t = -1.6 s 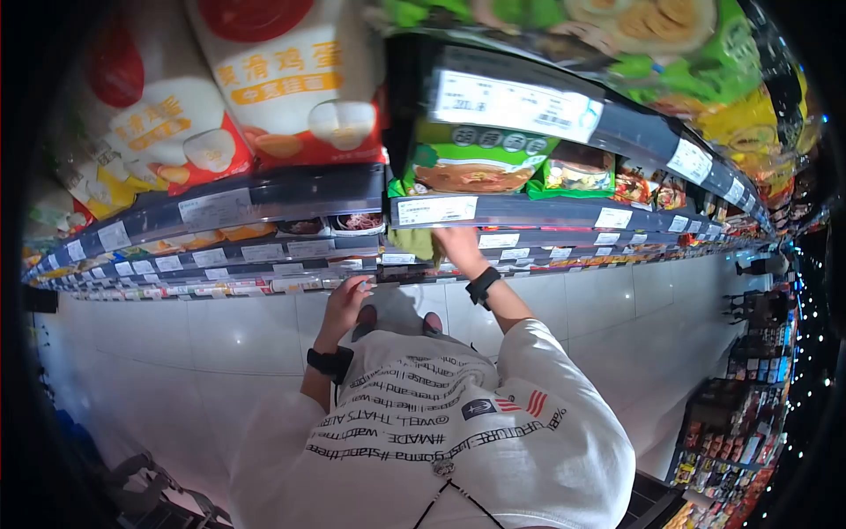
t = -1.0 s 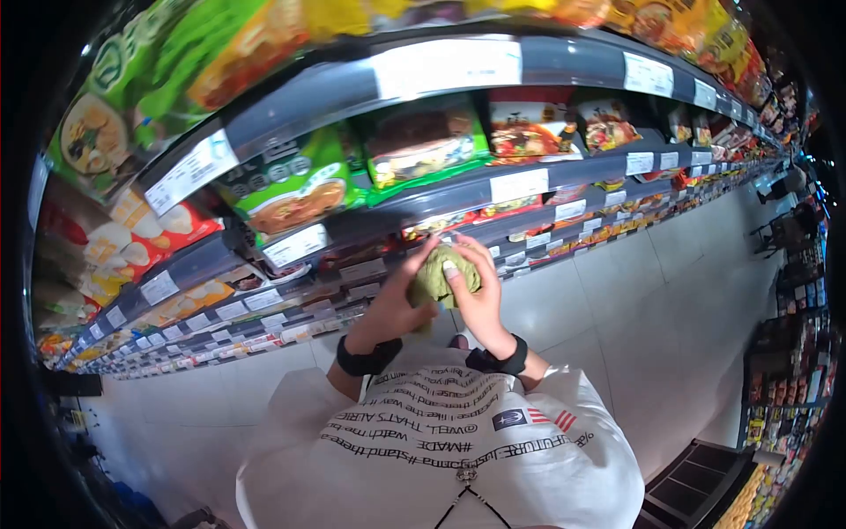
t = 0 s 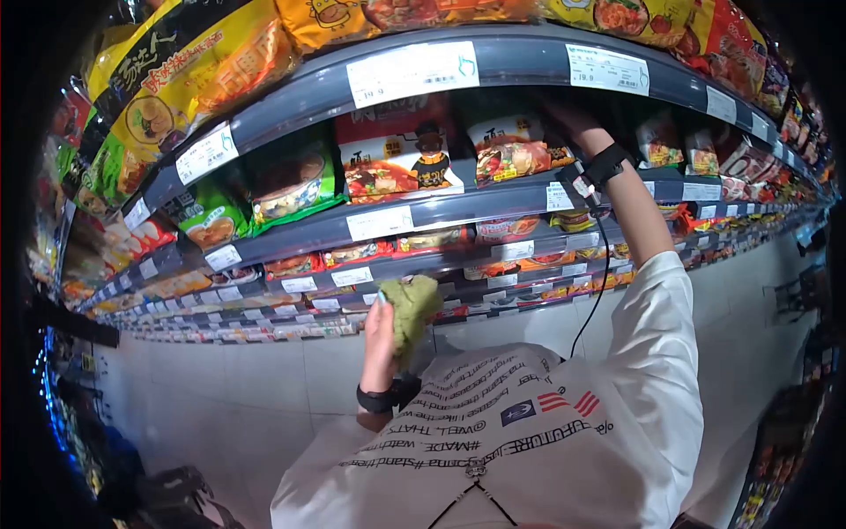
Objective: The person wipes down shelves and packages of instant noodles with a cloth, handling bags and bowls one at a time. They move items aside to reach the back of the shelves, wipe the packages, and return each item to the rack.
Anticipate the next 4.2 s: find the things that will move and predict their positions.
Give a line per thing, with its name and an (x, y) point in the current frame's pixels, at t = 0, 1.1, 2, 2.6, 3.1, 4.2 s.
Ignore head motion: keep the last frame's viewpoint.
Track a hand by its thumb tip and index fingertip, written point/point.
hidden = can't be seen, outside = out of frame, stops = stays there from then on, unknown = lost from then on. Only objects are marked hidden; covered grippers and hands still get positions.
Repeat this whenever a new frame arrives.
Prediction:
olive green cloth: (411, 312) (494, 355) (544, 364) (425, 397) (459, 365) (689, 249)
light green soup packet with a portrait: (516, 145) (508, 143) (552, 259) (513, 134) (503, 135) (512, 145)
left hand: (386, 302)/(400, 290) (466, 346)/(484, 331) (546, 338)/(557, 320) (398, 385)/(408, 361) (434, 348)/(447, 328) (666, 235)/(669, 225)
right hand: (532, 88)/(536, 86) (539, 99)/(557, 120) (602, 257)/(596, 254) (555, 88)/(573, 123) (544, 102)/(560, 124) (698, 267)/(703, 233)

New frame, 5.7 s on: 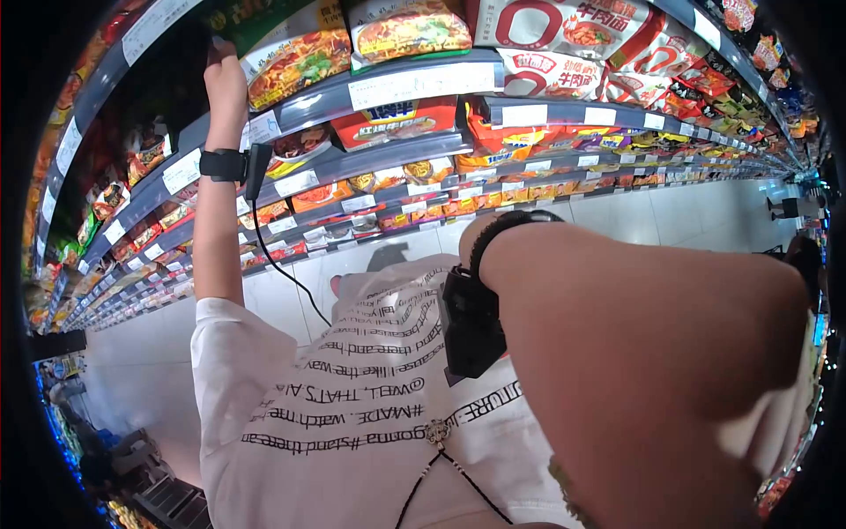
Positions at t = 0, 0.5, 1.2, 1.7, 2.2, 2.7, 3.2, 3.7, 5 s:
olive green cloth: (566, 489) (538, 509) (336, 211) (290, 165) (327, 190) (359, 222) (427, 230) (426, 224) (292, 140)
green and white hulatang soup packet: (293, 50) (293, 47) (262, 119) (319, 220) (305, 238) (221, 176) (200, 103) (206, 108) (206, 108)
green and white hulatang soup packet: hidden hidden hidden (280, 22) (280, 22) (280, 22) (280, 22) (280, 22) (284, 129)
left hand: (225, 46)/(237, 43) (239, 34)/(238, 39) (215, 144)/(233, 143) (282, 251)/(266, 226) (250, 262)/(267, 245) (174, 208)/(193, 193) (158, 86)/(163, 87) (230, 9)/(227, 3) (236, 119)/(237, 105)
right hand: (722, 467)/(707, 453) (714, 509)/(695, 490) (373, 214)/(313, 207) (298, 183)/(261, 152) (311, 181)/(297, 174) (375, 206)/(354, 206) (462, 208)/(432, 196) (465, 201)/(436, 188) (309, 194)/(273, 140)

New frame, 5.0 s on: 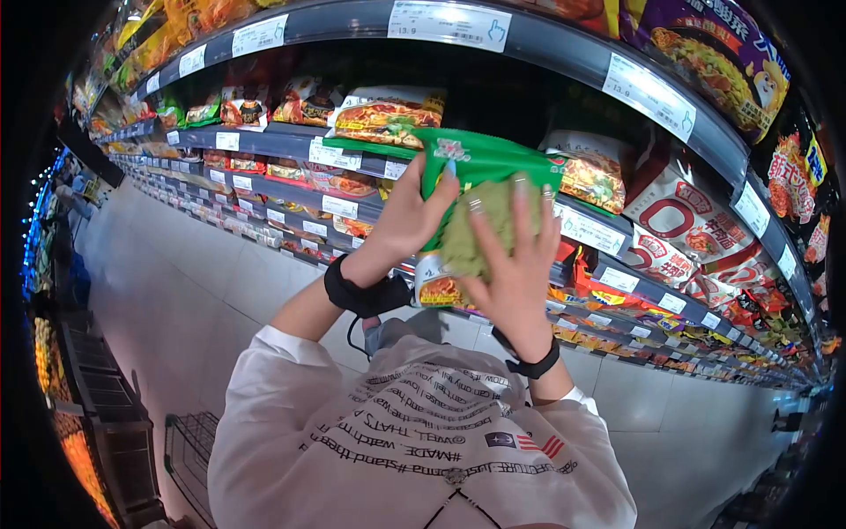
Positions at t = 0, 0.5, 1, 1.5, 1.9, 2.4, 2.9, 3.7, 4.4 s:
olive green cloth: (484, 225) (550, 278) (503, 263) (457, 282) (497, 270) (426, 282) (473, 327) (458, 301) (502, 279)
green and white hulatang soup packet: (482, 212) (435, 284) (439, 297) (433, 278) (428, 290) (429, 292) (435, 283) (435, 312) (436, 297)
left hand: (454, 175)/(452, 157) (409, 252)/(405, 237) (414, 260)/(414, 253) (407, 257)/(421, 252) (391, 263)/(397, 258) (401, 281)/(412, 264) (397, 257)/(403, 251) (431, 267)/(437, 255) (395, 270)/(407, 258)
right hand: (466, 272)/(475, 217) (546, 274)/(545, 262) (528, 231)/(537, 222) (513, 260)/(511, 264) (561, 254)/(563, 268) (409, 329)/(402, 304) (464, 336)/(459, 304) (449, 256)/(444, 225) (475, 334)/(497, 281)

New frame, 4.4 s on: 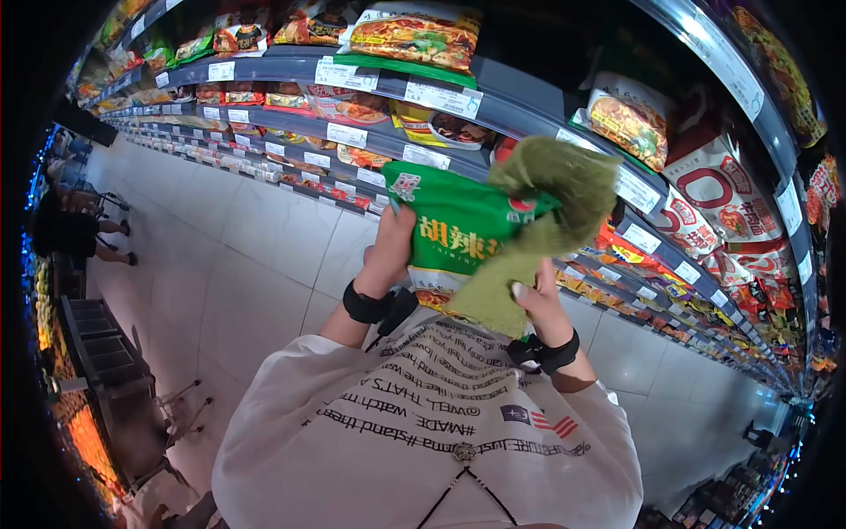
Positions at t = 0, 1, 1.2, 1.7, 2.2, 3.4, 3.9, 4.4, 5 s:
olive green cloth: (542, 225) (500, 311) (520, 307) (528, 286) (555, 320) (586, 181) (444, 47) (459, 215) (490, 279)
green and white hulatang soup packet: (414, 34) (414, 34) (414, 34) (414, 34) hidden (420, 34) (407, 65) (426, 166) (433, 226)
green and white hulatang soup packet: (460, 238) (442, 301) (481, 326) (528, 144) (531, 41) (551, 27) stops
left hand: (415, 205)/(428, 191) (442, 277)/(440, 214) (467, 293)/(456, 225) (524, 74)/(509, 56) outside (378, 5)/(340, 42) (350, 33)/(369, 59) (348, 164)/(415, 147) (357, 211)/(382, 200)
right hand: (509, 285)/(535, 226) (482, 309)/(437, 312) (493, 282)/(441, 287) (593, 239)/(553, 218) (599, 315)/(591, 281) (568, 199)/(582, 152) (463, 86)/(457, 41) (450, 268)/(440, 222) (486, 255)/(473, 231)

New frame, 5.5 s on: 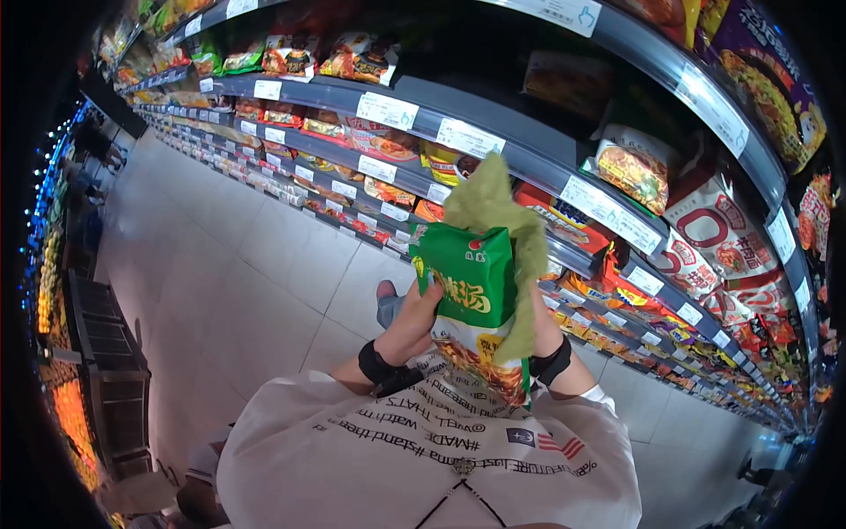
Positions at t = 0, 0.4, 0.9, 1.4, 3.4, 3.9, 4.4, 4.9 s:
olive green cloth: (502, 225) (484, 219) (585, 319) (604, 349) (680, 458) (637, 495) outside (709, 518)
green and white hulatang soup packet: (472, 311) (468, 298) (530, 87) (579, 111) (568, 113) (553, 108) (565, 113) (571, 114)
left hand: (441, 280)/(455, 267) (420, 245)/(442, 237) (504, 23)/(510, 30) (592, 94)/(570, 85) (617, 122)/(605, 97) (552, 83)/(551, 35) (558, 100)/(552, 54) (674, 205)/(670, 151)
right hand: (493, 304)/(479, 271) (487, 280)/(462, 266) (567, 330)/(609, 294) (628, 354)/(626, 330) (712, 455)/(701, 464) unknown

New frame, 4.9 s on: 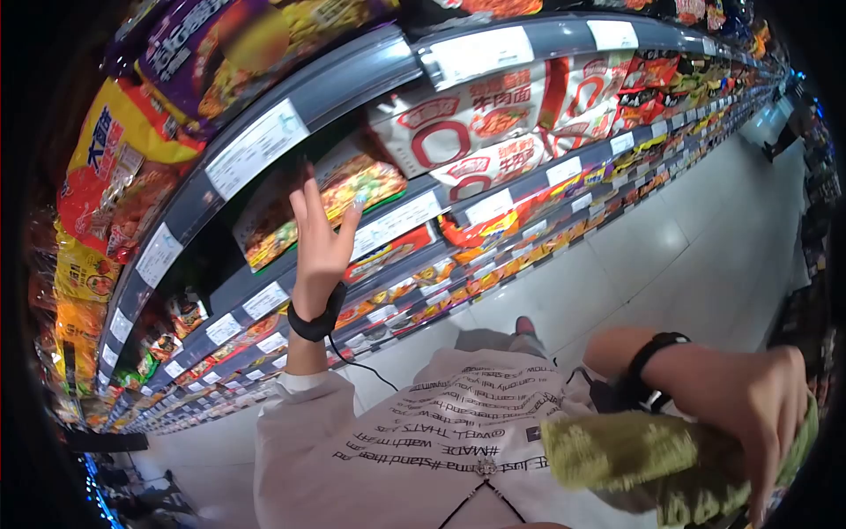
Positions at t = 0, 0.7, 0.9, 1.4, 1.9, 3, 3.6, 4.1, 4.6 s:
olive green cloth: (654, 463) (470, 141) (547, 107) (482, 119) (653, 74) (690, 73) (703, 73) (682, 112) (632, 169)
left hand: (357, 205)/(315, 174) (370, 144)/(367, 122) (366, 145)/(362, 124) (376, 149)/(368, 122) (384, 151)/(369, 138) (545, 133)/(514, 119) (565, 155)/(535, 151) (674, 152)/(649, 146) (668, 220)/(655, 218)
right hand: (787, 419)/(765, 432) (447, 163)/(441, 139) (502, 120)/(509, 103) (458, 131)/(459, 115) (633, 73)/(638, 58) (684, 51)/(683, 42) (703, 63)/(703, 54) (675, 115)/(672, 101) (640, 171)/(628, 165)

